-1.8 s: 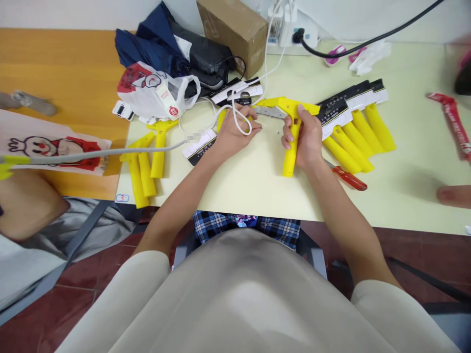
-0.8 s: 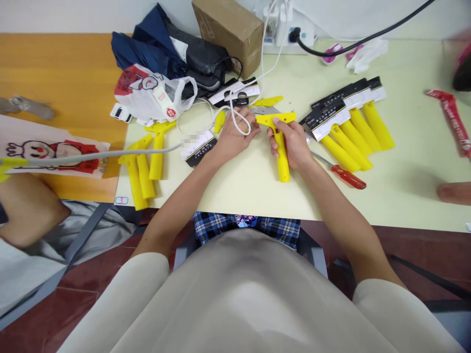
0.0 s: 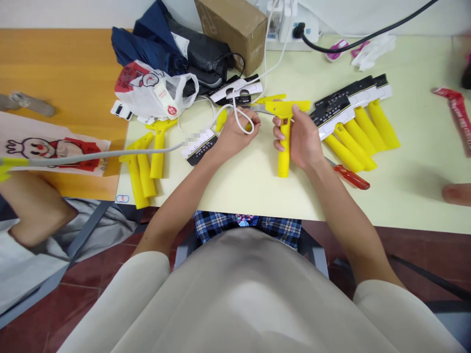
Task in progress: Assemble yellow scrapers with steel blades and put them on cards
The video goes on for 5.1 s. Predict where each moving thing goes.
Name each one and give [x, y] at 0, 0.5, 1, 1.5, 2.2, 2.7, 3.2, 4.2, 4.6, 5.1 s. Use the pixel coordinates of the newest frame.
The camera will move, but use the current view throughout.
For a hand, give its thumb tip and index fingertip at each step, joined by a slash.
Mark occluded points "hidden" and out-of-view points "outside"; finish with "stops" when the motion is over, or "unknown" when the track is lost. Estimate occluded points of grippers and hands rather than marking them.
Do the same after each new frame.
yellow scraper handle: [285, 133] [289, 138] [278, 141] stops
left hand: [263, 122]/[258, 126] [262, 119]/[259, 120] [262, 120]/[266, 118] [263, 128]/[268, 121] [264, 127]/[265, 118] [267, 133]/[268, 121] [265, 127]/[272, 120] [270, 123]/[268, 118] stops
right hand: [301, 95]/[280, 118] [288, 104]/[281, 113] [275, 115]/[276, 124] [271, 118]/[272, 125] [269, 119]/[272, 122] stops

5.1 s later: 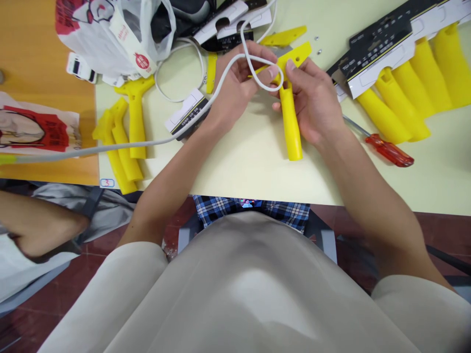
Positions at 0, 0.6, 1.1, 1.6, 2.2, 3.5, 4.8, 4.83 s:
yellow clamp plate: hidden hidden hidden [265, 79] [262, 78] [256, 75] stops
left hand: [280, 70]/[274, 65] [286, 75]/[276, 70] [288, 75]/[270, 73] [289, 75]/[277, 74] [285, 83]/[272, 75] [279, 73]/[278, 74] [283, 85]/[275, 72] [283, 84]/[275, 72]
right hand: [281, 60]/[285, 67] [277, 68]/[287, 71] [277, 70]/[283, 73] [278, 68]/[279, 72] [279, 72]/[282, 73] [279, 71]/[283, 72] stops

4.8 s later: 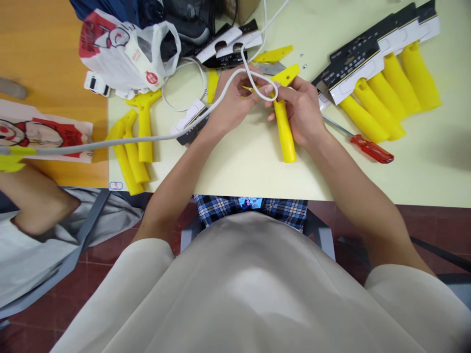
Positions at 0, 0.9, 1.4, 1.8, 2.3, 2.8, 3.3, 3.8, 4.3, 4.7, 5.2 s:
yellow scraper handle: [281, 110] [280, 110] [280, 110] [283, 109] [282, 110] [282, 108] [280, 108] [279, 109] [280, 109] [283, 106] [293, 100]
yellow clamp plate: [252, 89] hidden hidden [254, 90] [252, 89] [249, 92] [250, 88] [250, 87] [251, 87] [246, 83] [242, 92]
left hand: [274, 94]/[267, 84] [275, 85]/[261, 83] [273, 85]/[265, 81] [277, 87]/[266, 83] [276, 88]/[267, 83] [272, 91]/[270, 86] [269, 86]/[269, 79] [269, 94]/[269, 85] [271, 90]/[266, 85] [267, 73]/[268, 66] [233, 50]/[252, 61]
right hand: [268, 81]/[274, 84] [265, 84]/[273, 85] [266, 80]/[273, 86] [271, 78]/[277, 84] [269, 82]/[279, 80] [279, 62]/[279, 80] [276, 66]/[277, 83] [274, 68]/[276, 83] [274, 69]/[274, 85] [277, 67]/[280, 83] [289, 49]/[289, 71]

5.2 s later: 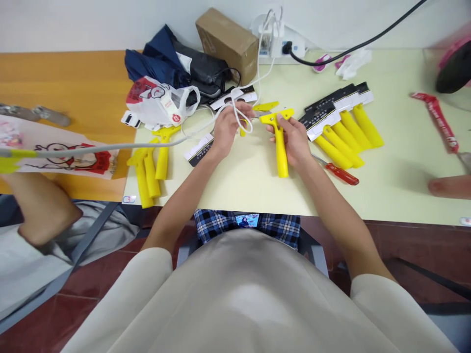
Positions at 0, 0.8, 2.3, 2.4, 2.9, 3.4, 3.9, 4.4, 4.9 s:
yellow scraper handle: [279, 137] [288, 134] [278, 141] [278, 141] [278, 141] [275, 143] [275, 142] [279, 140] [275, 142]
steel scraper blade: [262, 114] hidden [274, 113] [273, 114] [272, 113] [271, 115] [272, 116] [275, 114] [272, 116]
left hand: [238, 108]/[250, 112] [270, 120]/[263, 113] [272, 113]/[267, 112] [270, 113]/[265, 112] [270, 116]/[266, 118] [264, 118]/[263, 122] [267, 119]/[265, 121] [274, 126]/[273, 120] [268, 129]/[267, 119]
right hand: [274, 109]/[276, 118] [287, 100]/[285, 112] [269, 117]/[270, 121] [269, 117]/[269, 122] [269, 118]/[269, 123] [262, 122]/[263, 126] [263, 121]/[263, 125] [267, 120]/[270, 120] [265, 120]/[268, 122]

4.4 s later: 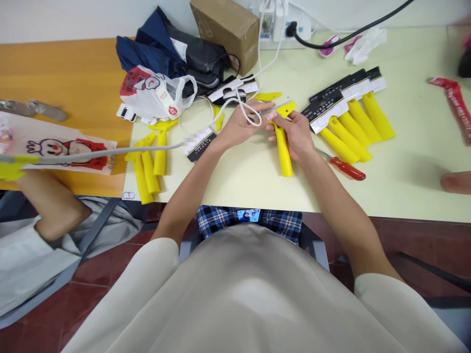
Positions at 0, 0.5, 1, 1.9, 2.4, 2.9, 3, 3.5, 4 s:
yellow scraper handle: [280, 133] [276, 135] [273, 130] [271, 131] [271, 128] [273, 126] [274, 124] [273, 110] [258, 117]
steel scraper blade: [277, 105] [273, 107] [268, 105] [269, 105] [271, 102] [275, 98] [279, 95] [283, 77] [260, 85]
left hand: [275, 118]/[274, 112] [269, 121]/[268, 111] [264, 115]/[260, 112] [264, 119]/[263, 107] [263, 113]/[259, 111] [265, 119]/[266, 110] [265, 120]/[268, 109] [282, 116]/[282, 104] [258, 99]/[273, 108]
right hand: [268, 111]/[271, 112] [266, 112]/[269, 114] [270, 106]/[270, 114] [268, 109]/[270, 115] [267, 112]/[268, 110] [273, 109]/[273, 116] [275, 106]/[276, 115] [281, 105]/[273, 96] [275, 115]/[264, 107]

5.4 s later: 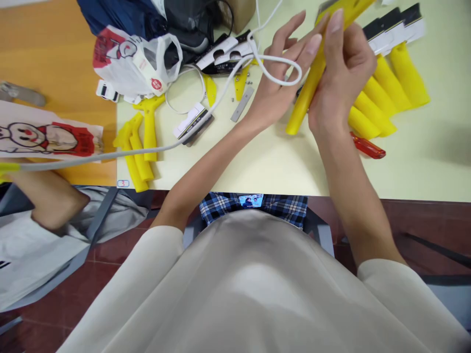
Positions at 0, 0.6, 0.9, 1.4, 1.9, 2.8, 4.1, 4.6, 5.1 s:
yellow scraper handle: [318, 65] [275, 109] [271, 105] [272, 103] [260, 98] [234, 75] [254, 99] [260, 105] [261, 109]
steel scraper blade: [329, 5] [275, 73] [272, 72] [275, 69] [257, 64] [228, 29] [257, 64] [264, 73] [266, 77]
right hand: [341, 1]/[321, 55] [271, 79]/[271, 83] [264, 80]/[264, 85] [265, 81]/[269, 81] [283, 72]/[281, 77] [278, 85]/[272, 73] [262, 89]/[257, 79] [261, 90]/[262, 85] [297, 75]/[284, 78]

